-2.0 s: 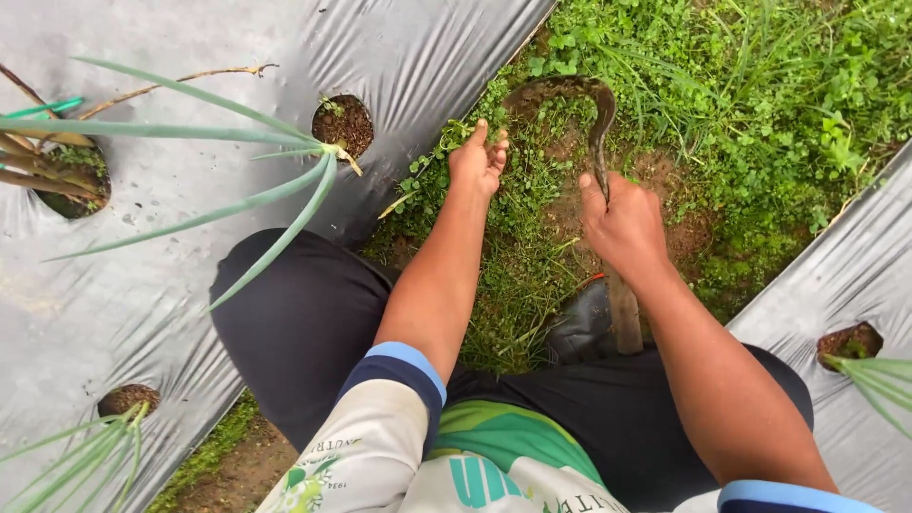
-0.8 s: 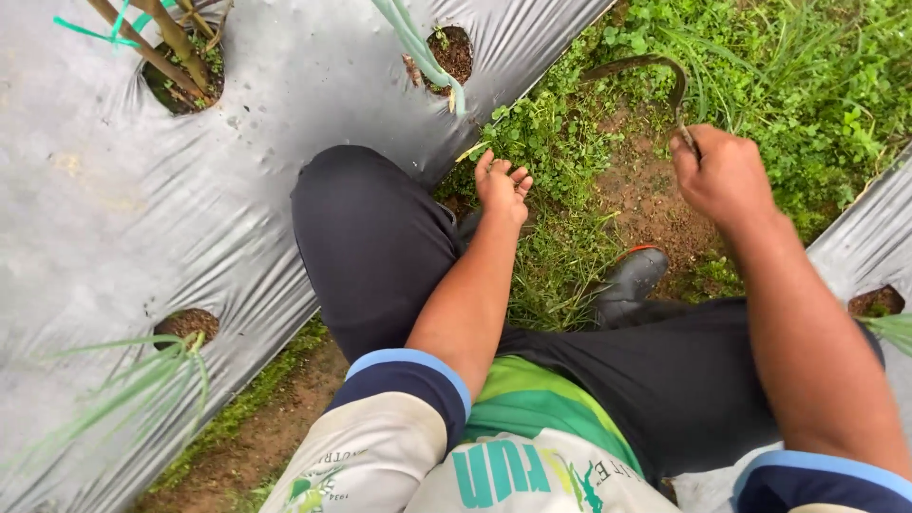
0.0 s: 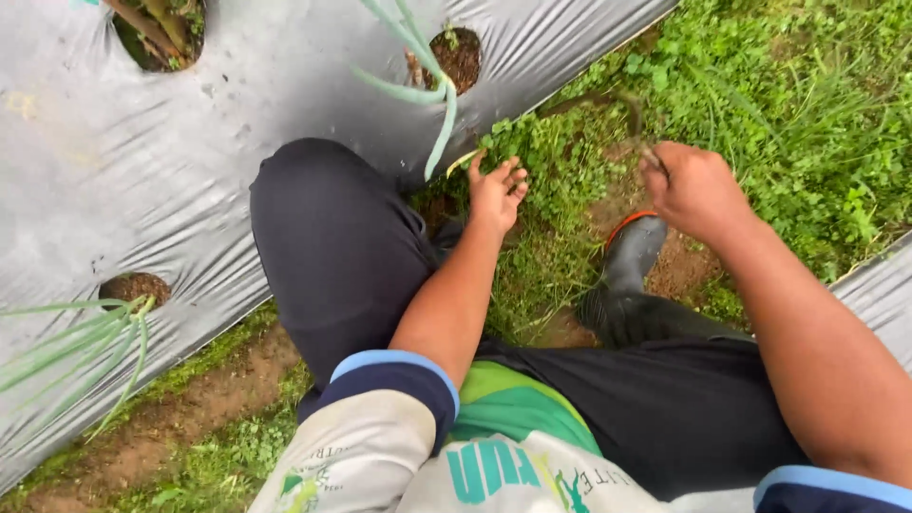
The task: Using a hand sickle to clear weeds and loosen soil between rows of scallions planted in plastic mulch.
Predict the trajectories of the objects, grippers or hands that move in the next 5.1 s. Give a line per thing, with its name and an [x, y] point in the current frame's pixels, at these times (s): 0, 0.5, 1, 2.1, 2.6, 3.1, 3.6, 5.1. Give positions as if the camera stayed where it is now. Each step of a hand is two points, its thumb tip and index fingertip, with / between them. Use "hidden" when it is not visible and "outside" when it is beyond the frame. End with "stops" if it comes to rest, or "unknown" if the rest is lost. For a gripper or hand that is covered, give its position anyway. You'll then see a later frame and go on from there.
hand sickle with wooden handle: [656, 161] [607, 151] [585, 137] [587, 140] [573, 146] [567, 146] [578, 139] [589, 130]
left hand: [510, 165]/[488, 151] [494, 168]/[477, 160] [500, 166]/[495, 151] [500, 148]/[486, 159] [500, 152]/[507, 157] [501, 156]/[514, 160] [508, 161]/[513, 162] [523, 140]/[515, 149]
right hand: [651, 165]/[657, 191] [605, 165]/[616, 172] [583, 153]/[590, 158] [589, 148]/[599, 152] [569, 153]/[580, 150] [561, 147]/[575, 149] [574, 137]/[584, 141] [584, 131]/[594, 133]

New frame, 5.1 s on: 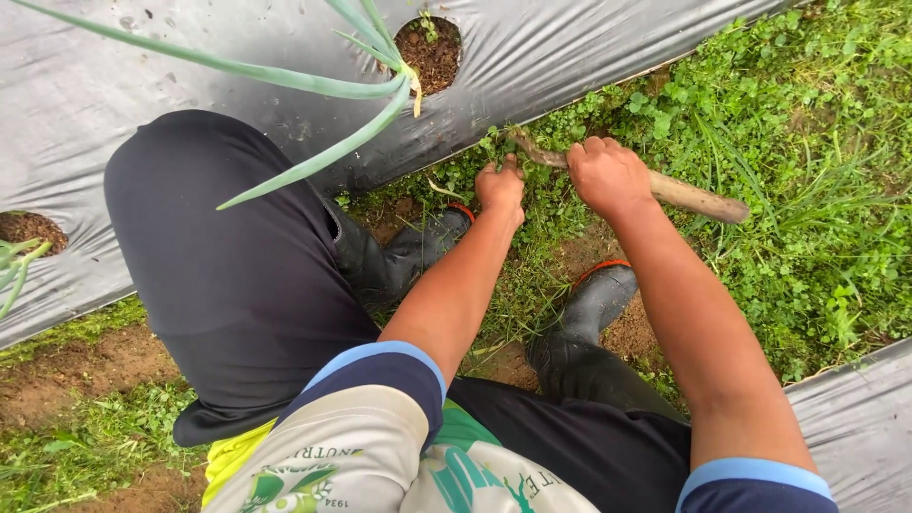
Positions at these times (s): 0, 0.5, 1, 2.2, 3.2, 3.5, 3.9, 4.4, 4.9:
hand sickle with wooden handle: [579, 162] [590, 165] [602, 155] [639, 150] [634, 139] [636, 136] [648, 139] [677, 133] [686, 130]
left hand: [509, 157]/[500, 163] [515, 159]/[514, 161] [542, 148]/[521, 159] [548, 118]/[551, 139] [565, 121]/[527, 146] [557, 130]/[531, 148] [561, 155]/[555, 163] [602, 181]/[556, 190] [570, 120]/[581, 131]
right hand: [573, 162]/[584, 167] [584, 167]/[597, 168] [601, 160]/[610, 167] [643, 148]/[640, 163] [627, 145]/[638, 155] [632, 132]/[640, 143] [649, 136]/[654, 149] [671, 131]/[669, 148] [679, 125]/[676, 149]

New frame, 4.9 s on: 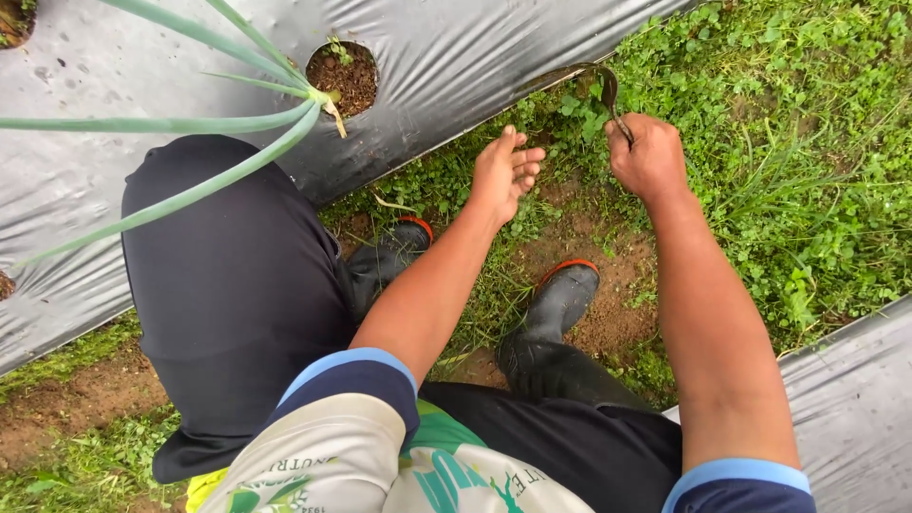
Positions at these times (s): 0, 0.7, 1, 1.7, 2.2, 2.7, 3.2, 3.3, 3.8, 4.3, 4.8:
hand sickle with wooden handle: [624, 131] [622, 134] [612, 132] [607, 135] [612, 145] [604, 153] [594, 157] [593, 158] [587, 155] [596, 159] [571, 160]
left hand: [510, 130]/[524, 140] [529, 112]/[534, 119] [528, 117]/[534, 118] [534, 127]/[538, 125] [504, 183]/[494, 209] [547, 147]/[506, 144] [550, 133]/[516, 155] [545, 134]/[516, 151] [529, 160]/[532, 162] [525, 187]/[515, 174] [512, 164]/[483, 169]
right hand: [617, 127]/[617, 150] [612, 132]/[621, 150] [607, 131]/[612, 142] [607, 138]/[612, 144] [605, 144]/[609, 161] [602, 155]/[609, 164] [595, 163]/[597, 166] [593, 163]/[598, 165] [584, 149]/[587, 158] [596, 166]/[601, 158] [572, 161]/[573, 167]

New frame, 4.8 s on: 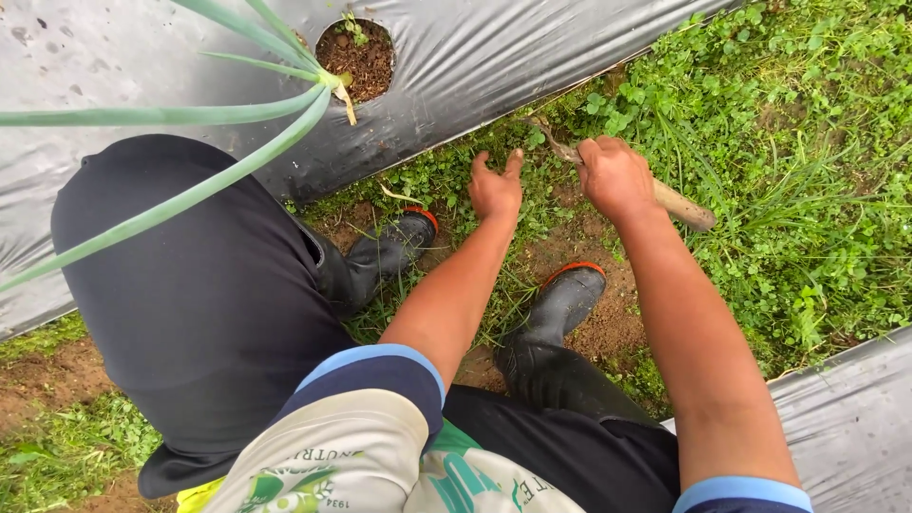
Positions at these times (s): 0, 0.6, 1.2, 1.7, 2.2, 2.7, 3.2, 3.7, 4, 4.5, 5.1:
hand sickle with wooden handle: [584, 160] [577, 159] [582, 155] [583, 156] [604, 156] [592, 164] [552, 170] stops
left hand: [522, 159]/[491, 161] [513, 147]/[518, 158] [519, 149]/[517, 154] [539, 129]/[543, 137] [516, 156]/[527, 158] [500, 184]/[495, 162] [489, 193]/[490, 180] [485, 189]/[485, 185] [482, 162]/[459, 173] [481, 176]/[485, 179] [486, 180]/[484, 187]
right hand: [586, 161]/[586, 167] [572, 153]/[578, 164] [580, 152]/[585, 161] [577, 156]/[586, 157] [602, 155]/[604, 156] [595, 174]/[600, 169] [547, 169]/[554, 173] [543, 167]/[548, 170] [541, 167]/[546, 172] [543, 163]/[549, 172] [546, 163]/[551, 166]

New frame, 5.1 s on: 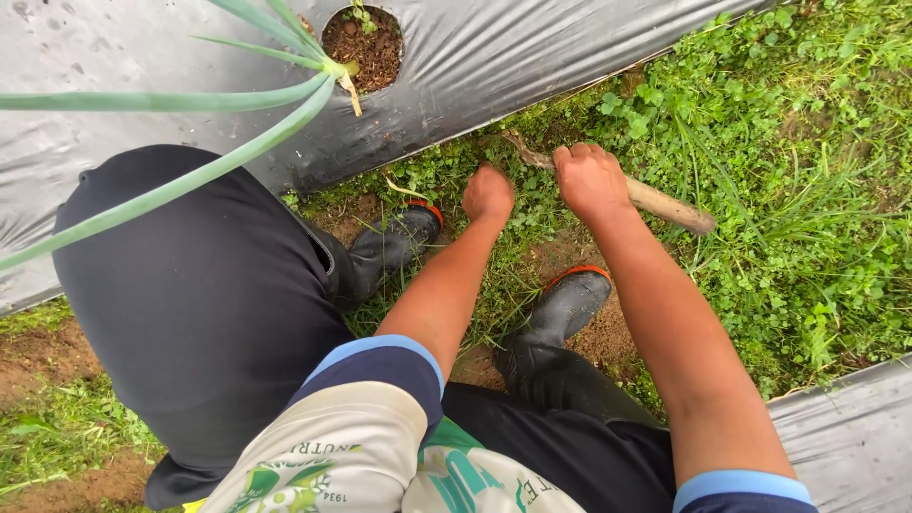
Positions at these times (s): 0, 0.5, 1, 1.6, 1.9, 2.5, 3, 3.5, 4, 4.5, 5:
hand sickle with wooden handle: [567, 165] [589, 166] [596, 166] [593, 164] [598, 164] [551, 177] [520, 182] [507, 176] [508, 176] [516, 183] [506, 187]
left hand: [500, 178]/[496, 185] [495, 185]/[495, 185] [552, 167]/[505, 157] [524, 172]/[510, 159] [520, 178]/[509, 172] [487, 227]/[489, 203] [432, 165]/[413, 180] [436, 162]/[442, 170] [433, 173]/[440, 177] [422, 193]/[409, 195] [426, 164]/[400, 181]
right hand: [562, 164]/[567, 167] [584, 163]/[586, 169] [591, 166]/[597, 165] [589, 161]/[593, 169] [596, 163]/[597, 170] [551, 186]/[556, 177] [521, 187]/[525, 188] [503, 177]/[510, 181] [503, 176]/[509, 180] [510, 188]/[519, 184] [502, 191]/[510, 187]

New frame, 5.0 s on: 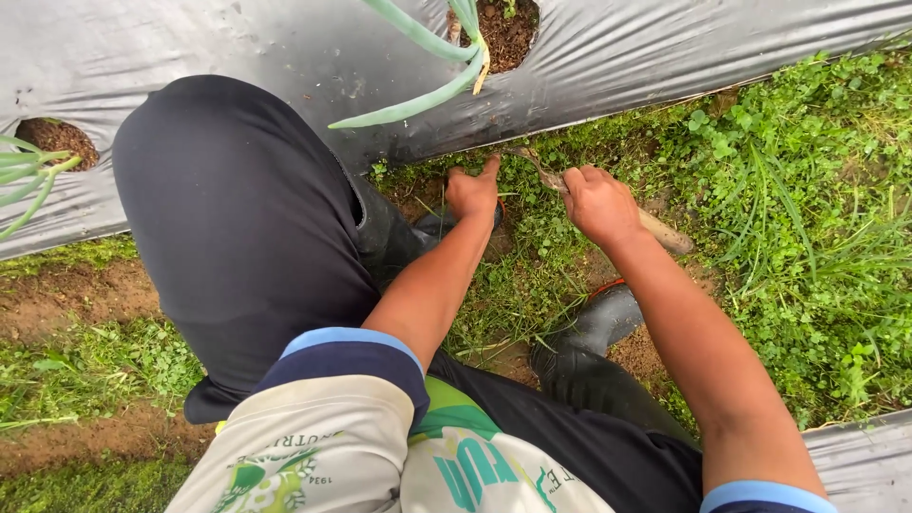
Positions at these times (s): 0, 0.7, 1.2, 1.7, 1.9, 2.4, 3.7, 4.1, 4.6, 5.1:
left hand: [493, 158]/[461, 172] [479, 175]/[485, 182] [468, 190]/[457, 193] [504, 176]/[468, 165] [491, 182]/[470, 176] [488, 182]/[477, 185] [518, 177]/[488, 183] [510, 154]/[485, 172] [497, 158]/[486, 172] [507, 203]/[503, 212]
right hand: [566, 192]/[574, 189] [552, 189]/[555, 193] [566, 193]/[572, 194] [559, 195]/[564, 195] [559, 195]/[568, 192] [553, 189]/[557, 195] [575, 186]/[580, 188] [573, 188]/[574, 191] [561, 182]/[561, 187] [582, 187]/[584, 191]

